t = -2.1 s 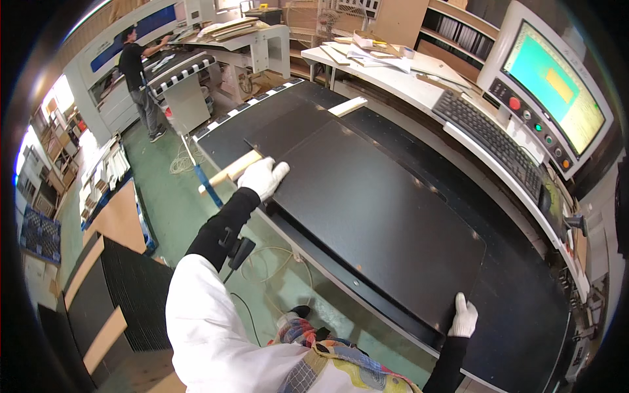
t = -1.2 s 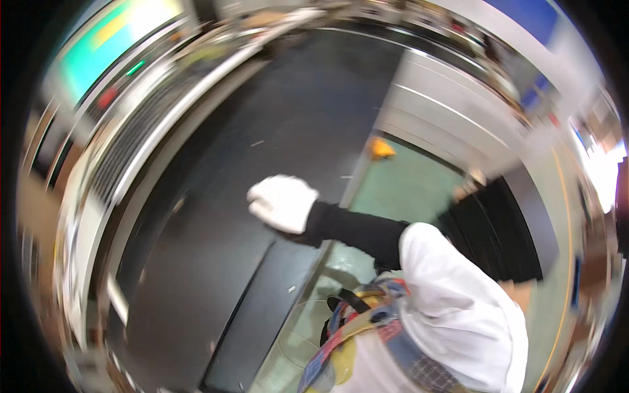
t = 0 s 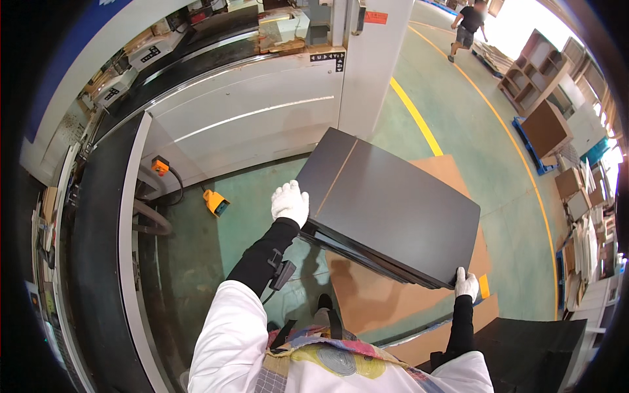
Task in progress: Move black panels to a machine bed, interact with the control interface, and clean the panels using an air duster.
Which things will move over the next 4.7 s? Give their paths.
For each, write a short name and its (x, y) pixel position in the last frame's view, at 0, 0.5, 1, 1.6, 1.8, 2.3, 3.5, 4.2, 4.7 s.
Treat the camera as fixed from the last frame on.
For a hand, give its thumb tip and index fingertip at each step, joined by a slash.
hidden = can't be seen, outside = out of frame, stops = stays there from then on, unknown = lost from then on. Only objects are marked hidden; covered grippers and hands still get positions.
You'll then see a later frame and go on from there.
black rectangular panel: (388, 206) (381, 247) (423, 150) (160, 205) (108, 221) (64, 206) (78, 150) (79, 162) (87, 162)
left hand: (306, 195)/(294, 186) (282, 254)/(273, 234) (329, 157)/(313, 157) (149, 259)/(152, 269) (122, 281)/(126, 292) (110, 263)/(102, 265) (98, 189)/(92, 196) (99, 184)/(91, 192) unknown
right hand: (461, 269)/(466, 276) (488, 286)/(487, 287) (519, 212)/(523, 207) (330, 131)/(332, 142) (232, 134)/(238, 140) (137, 204)/(126, 193) (113, 148)/(110, 147) stops

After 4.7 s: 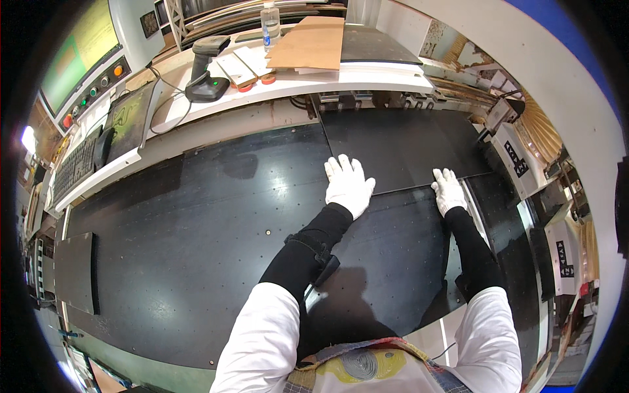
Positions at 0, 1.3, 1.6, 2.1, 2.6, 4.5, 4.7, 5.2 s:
black rectangular panel: (405, 147) outside outside hidden hidden hidden hidden hidden
blue air duster gun: (70, 334) (70, 334) (70, 334) (70, 334) (71, 326) (50, 248) (51, 247) (58, 295)
right hand: (437, 183)/(438, 171) (255, 352)/(244, 332) (173, 363)/(159, 349) (117, 366)/(115, 358) (75, 326)/(73, 313) (65, 237)/(64, 238) (68, 236)/(67, 239) (75, 289)/(75, 298)

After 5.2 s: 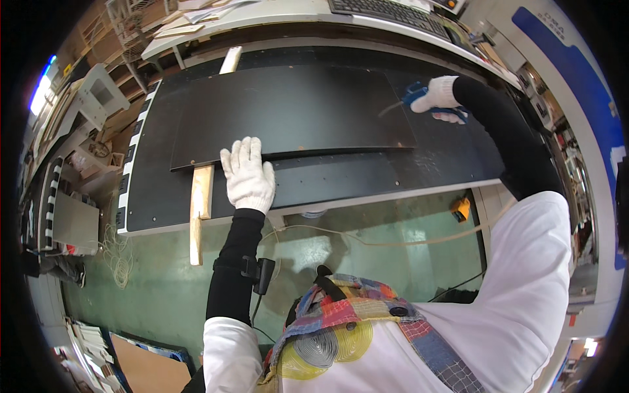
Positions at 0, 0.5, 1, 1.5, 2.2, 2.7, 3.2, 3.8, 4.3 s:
black panel with drilled holes: (295, 113) (290, 114) (283, 108) (293, 112) (299, 115) (301, 115) (294, 114) (312, 117) (316, 127)
blue air duster gun: (418, 95) (427, 120) (371, 125) (406, 112) (429, 121) (424, 118) (246, 54) (207, 109) (350, 39)
left hand: (266, 164)/(254, 139) (255, 153)/(251, 134) (259, 147)/(255, 127) (232, 145)/(224, 132) (205, 142)/(186, 144) (239, 157)/(213, 159) (241, 165)/(222, 163) (253, 159)/(235, 161) (239, 200)/(218, 193)
right hand: (416, 109)/(440, 116) (424, 132)/(451, 142) (374, 141)/(408, 145) (410, 132)/(439, 132) (424, 112)/(420, 128) (417, 121)/(415, 130) (244, 67)/(263, 69) (224, 119)/(248, 106) (349, 54)/(369, 57)

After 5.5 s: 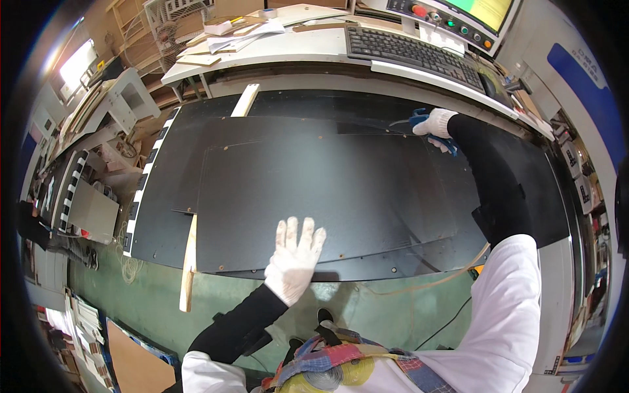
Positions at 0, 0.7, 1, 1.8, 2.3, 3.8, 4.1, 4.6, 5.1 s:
black panel with drilled holes: (314, 196) (308, 175) (319, 160) (315, 160) (317, 163) (264, 197) (264, 197) (282, 183) (286, 171)
black panel with drilled holes: (295, 128) (295, 128) (295, 128) (295, 128) (295, 128) (295, 128) (295, 128) (282, 195) (288, 178)
blue air duster gun: (420, 120) (501, 197) (389, 252) (323, 221) (440, 240) (197, 271) (191, 278) (193, 287) (193, 287)
left hand: (307, 254)/(318, 229) (271, 194)/(314, 167) (262, 174)/(309, 149) (269, 176)/(307, 153) (265, 174)/(308, 157) (161, 306)/(150, 291) (149, 285)/(141, 271) (204, 237)/(183, 195) (185, 204)/(175, 183)
right hand: (415, 130)/(431, 139) (491, 222)/(489, 214) (382, 273)/(404, 258) (330, 240)/(365, 234) (436, 258)/(459, 257) (195, 284)/(193, 265) (201, 291)/(199, 271) (439, 210)/(453, 210) (409, 199)/(423, 194)

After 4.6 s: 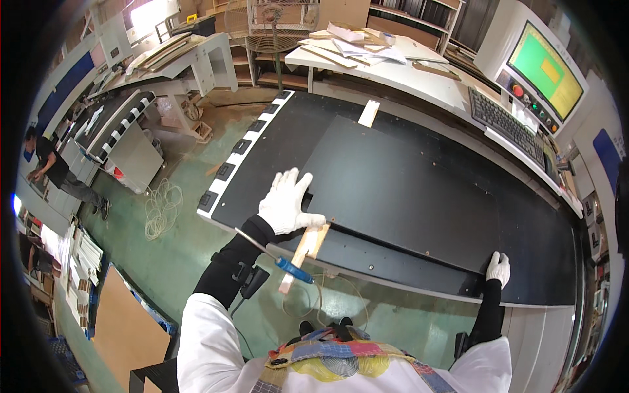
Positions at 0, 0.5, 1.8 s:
black panel with drilled holes: (403, 196) (411, 188) (416, 198)
black panel with drilled holes: (393, 206) (395, 193) (399, 200)
left hand: (319, 222)/(306, 174) (301, 183)/(292, 159) (307, 180)/(311, 158)
right hand: (496, 252)/(503, 255) (481, 237)/(488, 237) (471, 269)/(480, 268)

